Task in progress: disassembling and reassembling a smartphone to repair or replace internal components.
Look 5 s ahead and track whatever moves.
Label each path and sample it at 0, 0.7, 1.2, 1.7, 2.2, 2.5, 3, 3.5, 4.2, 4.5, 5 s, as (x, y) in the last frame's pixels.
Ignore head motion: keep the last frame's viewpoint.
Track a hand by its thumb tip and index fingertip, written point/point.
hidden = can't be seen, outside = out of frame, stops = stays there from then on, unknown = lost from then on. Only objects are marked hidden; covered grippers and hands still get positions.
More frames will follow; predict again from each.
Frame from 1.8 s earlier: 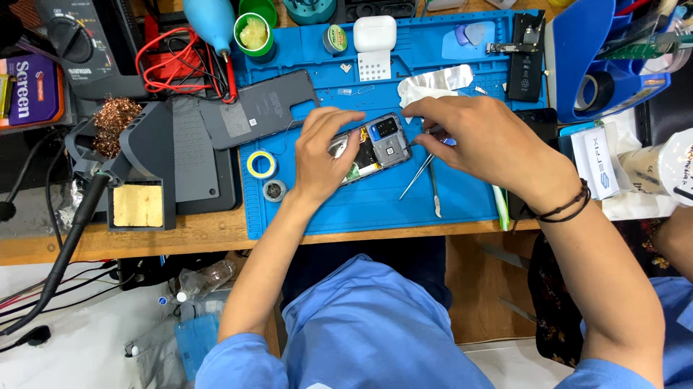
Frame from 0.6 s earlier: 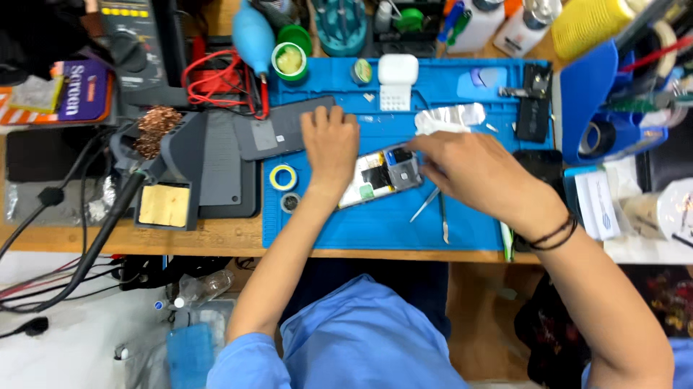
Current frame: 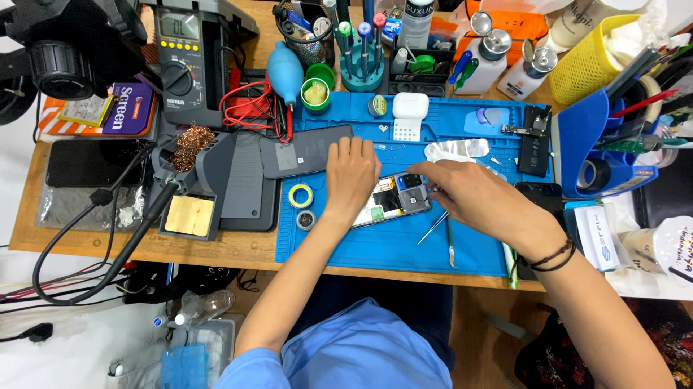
grey precision screwdriver: (436, 187) (452, 164) (453, 171) (454, 174) (450, 174) (444, 178) (440, 179) (444, 174) (436, 177) (435, 173) (433, 167)
left hand: (367, 152)/(364, 158) (407, 173)/(406, 173) (412, 179)/(408, 180) (411, 180)/(405, 180) (410, 181)/(405, 180) (409, 182)/(405, 183) (409, 184)/(405, 182) (377, 168)/(393, 165) (360, 152)/(363, 150) (360, 141)/(363, 149) (393, 169)/(394, 174)
right hand: (434, 193)/(415, 173) (451, 168)/(441, 135) (448, 174)/(436, 142) (450, 178)/(437, 143) (453, 183)/(433, 152) (443, 185)/(425, 159) (436, 186)/(418, 164) (438, 179)/(422, 156) (429, 170)/(421, 162) (431, 169)/(424, 164) (423, 175)/(422, 158)

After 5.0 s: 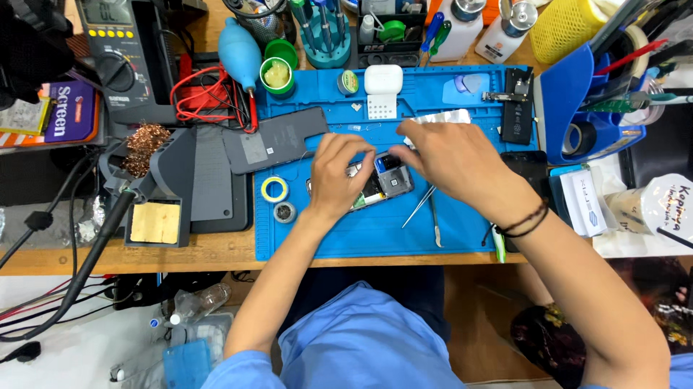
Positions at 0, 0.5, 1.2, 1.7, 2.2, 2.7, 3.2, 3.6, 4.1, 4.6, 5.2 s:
grey precision screwdriver: (410, 147) (419, 146) (436, 145) (427, 146) (430, 150) (426, 151) (417, 149) (410, 145) (410, 147) (417, 147) (427, 146)
left hand: (369, 152)/(371, 157) (374, 151)/(379, 156) (365, 145)/(378, 158) (370, 147)/(381, 162) (384, 166)/(390, 143) (395, 194)/(391, 158) (332, 141)/(342, 135) (329, 141)/(333, 136) (329, 128)/(333, 129) (328, 130)/(336, 139) (374, 142)/(377, 149)
right hand: (401, 156)/(398, 137) (406, 153)/(395, 135) (425, 149)/(419, 115) (419, 150)/(410, 116) (433, 160)/(404, 129) (430, 155)/(406, 128) (415, 150)/(404, 134) (411, 149)/(403, 130) (410, 152)/(390, 130) (412, 158)/(396, 132) (420, 153)/(403, 128)

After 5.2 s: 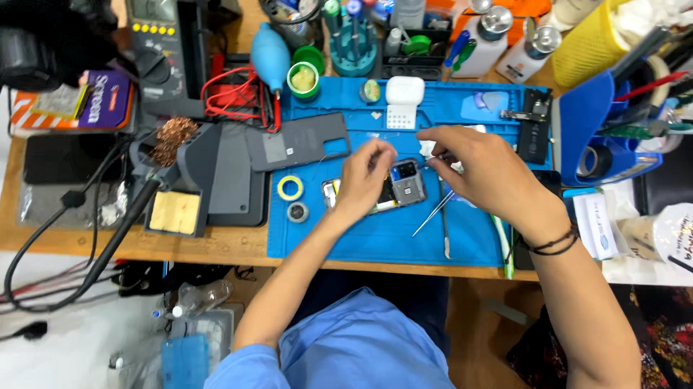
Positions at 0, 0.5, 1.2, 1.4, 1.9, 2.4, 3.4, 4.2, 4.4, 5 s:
grey precision screwdriver: (443, 157) (443, 157) (441, 157) (442, 158) (439, 160) (451, 151) (444, 151) (430, 146) (432, 143) (427, 151)
left hand: (391, 150)/(393, 157) (393, 154)/(399, 167) (394, 153)/(400, 166) (394, 152)/(400, 166) (395, 154)/(402, 166) (395, 154)/(399, 167) (381, 159)/(388, 153) (377, 168)/(388, 156) (381, 170)/(390, 158) (409, 208)/(399, 159)
right hand: (435, 163)/(421, 138) (436, 161)/(425, 136) (435, 163)/(422, 136) (434, 162)/(422, 137) (440, 165)/(422, 140) (441, 161)/(443, 125) (440, 156)/(425, 131) (428, 139)/(419, 127) (423, 134)/(421, 125) (430, 147)/(423, 129)

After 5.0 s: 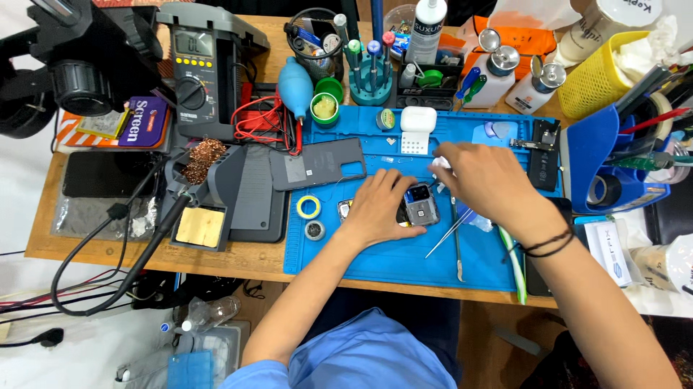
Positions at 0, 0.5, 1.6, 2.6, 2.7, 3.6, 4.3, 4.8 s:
grey precision screwdriver: (442, 176) (442, 176) (437, 172) (449, 178) (448, 178) (442, 189) (441, 193) (452, 172)
left hand: (423, 230)/(414, 183) (421, 227)/(414, 182) (372, 164)/(372, 162) (417, 193)/(415, 187) (417, 194)/(413, 189) (419, 199)/(413, 193) (423, 202)/(414, 186) (419, 236)/(411, 178)
right hand: (445, 173)/(438, 156) (440, 175)/(431, 157) (427, 181)/(420, 157) (435, 188)/(433, 159) (435, 189)/(431, 160) (442, 201)/(427, 170) (437, 189)/(426, 169) (446, 175)/(435, 154)

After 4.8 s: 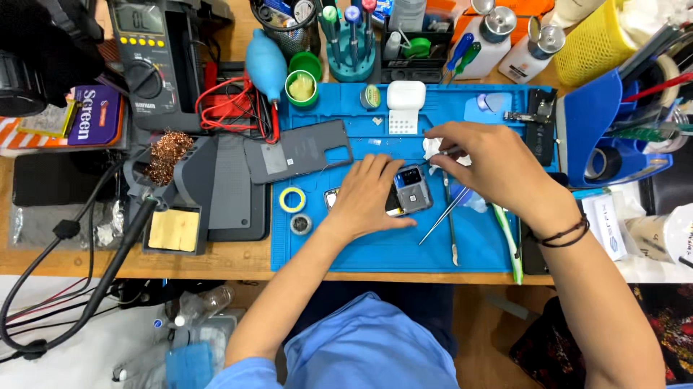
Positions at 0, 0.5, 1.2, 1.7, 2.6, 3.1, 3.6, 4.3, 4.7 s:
grey precision screwdriver: (446, 155) (445, 152) (427, 156) (420, 152) (419, 154) (418, 146) (370, 139) (392, 137) (414, 139)
left hand: (412, 222)/(401, 161) (410, 218)/(400, 166) (410, 220)/(398, 168) (409, 221)/(398, 164) (412, 220)/(399, 164) (392, 204)/(376, 167) (361, 188)/(355, 178) (345, 157)/(346, 142) (371, 152)/(372, 144)
right hand: (439, 158)/(427, 135) (439, 155)/(426, 133) (416, 155)/(409, 135) (413, 146)/(410, 134) (416, 156)/(406, 134) (411, 148)/(397, 124) (368, 143)/(355, 123) (391, 141)/(379, 121) (410, 140)/(404, 118)

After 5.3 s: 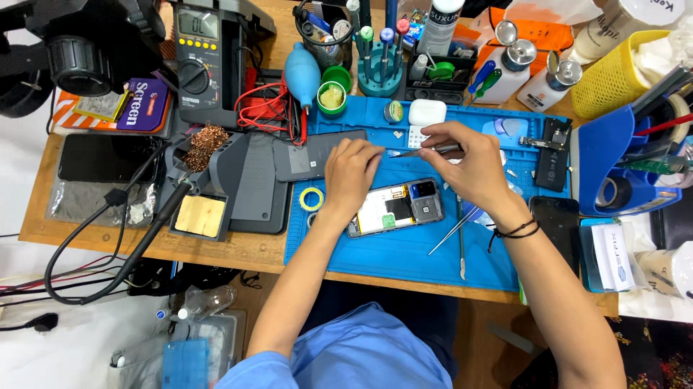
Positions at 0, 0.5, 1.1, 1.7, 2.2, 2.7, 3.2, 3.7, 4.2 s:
opened smartphone: (394, 207) (394, 207) (394, 207) (394, 207) (394, 206) (409, 207) stops
grey precision screwdriver: (429, 150) (443, 156) (453, 172) (452, 178) (456, 180) (435, 185) (389, 170) (384, 170) (372, 172)
left hand: (378, 154)/(383, 151) (394, 163)/(391, 161) (404, 177)/(403, 176) (405, 180)/(405, 181) (399, 233)/(401, 178) (402, 238)/(398, 172) (385, 228)/(347, 177) stops
right hand: (423, 152)/(423, 131) (436, 158)/(438, 134) (445, 176)/(436, 150) (446, 184)/(433, 161) (448, 186)/(436, 162) (432, 191)/(416, 168) (385, 180)/(368, 158) (378, 176)/(363, 160) (372, 165)/(363, 153)

